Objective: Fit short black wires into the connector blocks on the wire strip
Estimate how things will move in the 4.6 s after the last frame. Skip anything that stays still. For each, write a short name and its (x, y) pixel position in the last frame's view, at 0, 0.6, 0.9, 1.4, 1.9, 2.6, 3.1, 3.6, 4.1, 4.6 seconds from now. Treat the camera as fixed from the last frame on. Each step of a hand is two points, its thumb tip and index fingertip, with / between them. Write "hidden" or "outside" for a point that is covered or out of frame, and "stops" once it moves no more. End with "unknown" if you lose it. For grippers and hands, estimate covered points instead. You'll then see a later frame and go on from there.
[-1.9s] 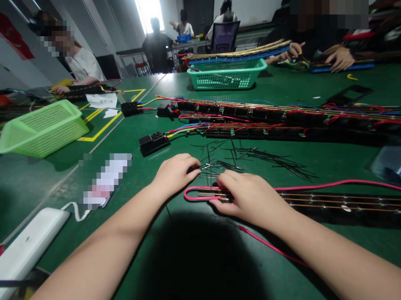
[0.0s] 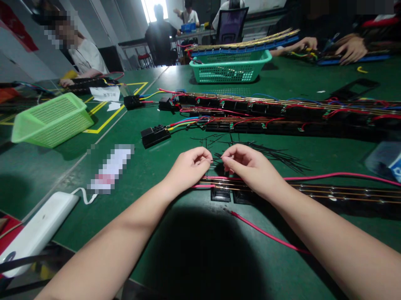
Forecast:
short black wire: (217, 161) (243, 153) (246, 157) (246, 157) (236, 162) (236, 162) (235, 163) (236, 163) (237, 163) (233, 163)
left hand: (209, 161)/(211, 163) (206, 170)/(211, 172) (214, 183)/(211, 173) (215, 188)/(217, 178) (215, 188)/(217, 178) (227, 197)/(220, 178) (217, 192)/(212, 179) (221, 191)/(216, 177) stops
right hand: (221, 158)/(223, 160) (236, 152)/(248, 153) (244, 153)/(255, 155) (242, 151)/(255, 154) (235, 155)/(244, 157) (235, 156)/(243, 159) (237, 160)/(241, 162) (236, 160)/(241, 163) (238, 158)/(243, 161) (234, 160)/(244, 162)

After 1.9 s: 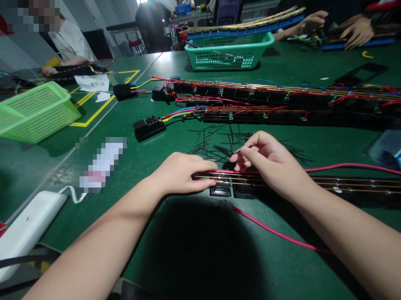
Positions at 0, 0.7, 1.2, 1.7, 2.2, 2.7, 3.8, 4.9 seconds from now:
short black wire: (237, 155) (237, 155) (236, 157) (236, 156) (238, 156) (234, 156) (229, 166) (228, 172)
left hand: (214, 183)/(216, 172) (227, 192)/(220, 173) (216, 187)/(211, 173) (220, 186)/(215, 171) stops
right hand: (236, 147)/(246, 149) (236, 149)/(244, 152) (238, 152)/(243, 155) (237, 153)/(243, 155) (239, 151)/(244, 153) (235, 152)/(246, 155) (229, 165)/(237, 166) (231, 174)/(235, 175)

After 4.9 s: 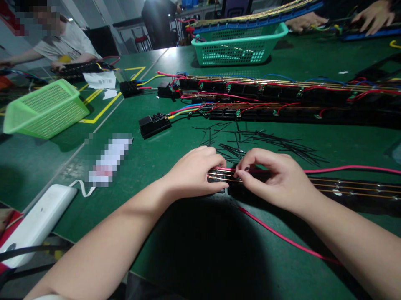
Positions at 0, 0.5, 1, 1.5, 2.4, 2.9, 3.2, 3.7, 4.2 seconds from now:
short black wire: (235, 171) (229, 175) (226, 177) (227, 174) (231, 165) stops
left hand: (227, 183)/(222, 171) (229, 183)/(219, 177) (229, 182)/(219, 179) (226, 182)/(222, 176) (224, 183)/(229, 164) (224, 183)/(231, 166) (225, 183)/(230, 166) stops
right hand: (238, 173)/(242, 174) (231, 176)/(233, 182) (231, 179)/(230, 186) (230, 177)/(230, 182) (235, 166)/(236, 165) (233, 166)/(235, 164) stops

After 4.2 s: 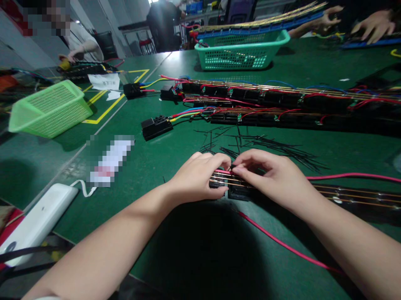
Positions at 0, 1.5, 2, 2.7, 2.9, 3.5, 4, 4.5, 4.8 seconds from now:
short black wire: (231, 168) (230, 170) (233, 168) (235, 167) (234, 166) (235, 166) (234, 164) (236, 163) (237, 162)
left hand: (225, 187)/(228, 169) (226, 187)/(229, 169) (227, 188)/(232, 169) (226, 187)/(235, 170) (225, 186)/(231, 175) (226, 186)/(230, 175) (229, 188)/(230, 174) (238, 169)/(233, 170) (239, 168)/(234, 166)
right hand: (234, 169)/(233, 168) (233, 170)/(232, 173) (236, 166)/(235, 171) (238, 164)/(237, 171) (239, 163)/(238, 170) (240, 163)/(238, 170) (237, 162)/(237, 168) (239, 160)/(239, 166) (239, 160)/(238, 165)

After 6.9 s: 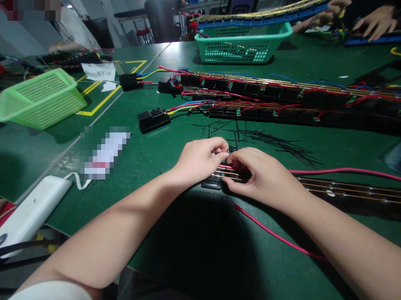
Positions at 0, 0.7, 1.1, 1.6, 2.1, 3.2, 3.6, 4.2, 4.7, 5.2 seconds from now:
short black wire: (227, 157) (227, 158) (227, 158) (227, 159) (228, 157) (226, 159) (215, 156) (208, 161) (206, 164) (206, 164)
left hand: (223, 154)/(225, 156) (226, 153)/(227, 155) (226, 152)/(227, 153) (222, 161)/(225, 161) (224, 158)/(226, 159) (225, 158)/(226, 159) (212, 145)/(203, 155) (205, 166)/(200, 154) (203, 169)/(200, 165) (198, 168)/(195, 166)
right hand: (227, 177)/(231, 171) (226, 177)/(228, 168) (227, 176)/(228, 168) (226, 177)/(229, 169) (226, 176)/(230, 169) (227, 177)/(227, 168) (228, 177)/(231, 170) (227, 177)/(232, 172) (227, 177)/(232, 171) (225, 177)/(219, 167)

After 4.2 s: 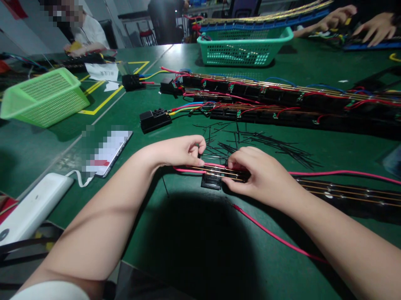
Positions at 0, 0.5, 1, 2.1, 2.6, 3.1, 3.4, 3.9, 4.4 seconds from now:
short black wire: (208, 161) (206, 164) (206, 164) (229, 158) (225, 155) stops
left hand: (205, 166)/(200, 155) (203, 169)/(200, 166) (198, 168)/(195, 166) (226, 161)/(225, 163) (224, 159)/(224, 161) stops
right hand: (227, 177)/(232, 172) (227, 177)/(232, 171) (224, 177)/(219, 168) (227, 176)/(236, 172) (226, 177)/(231, 171) stops

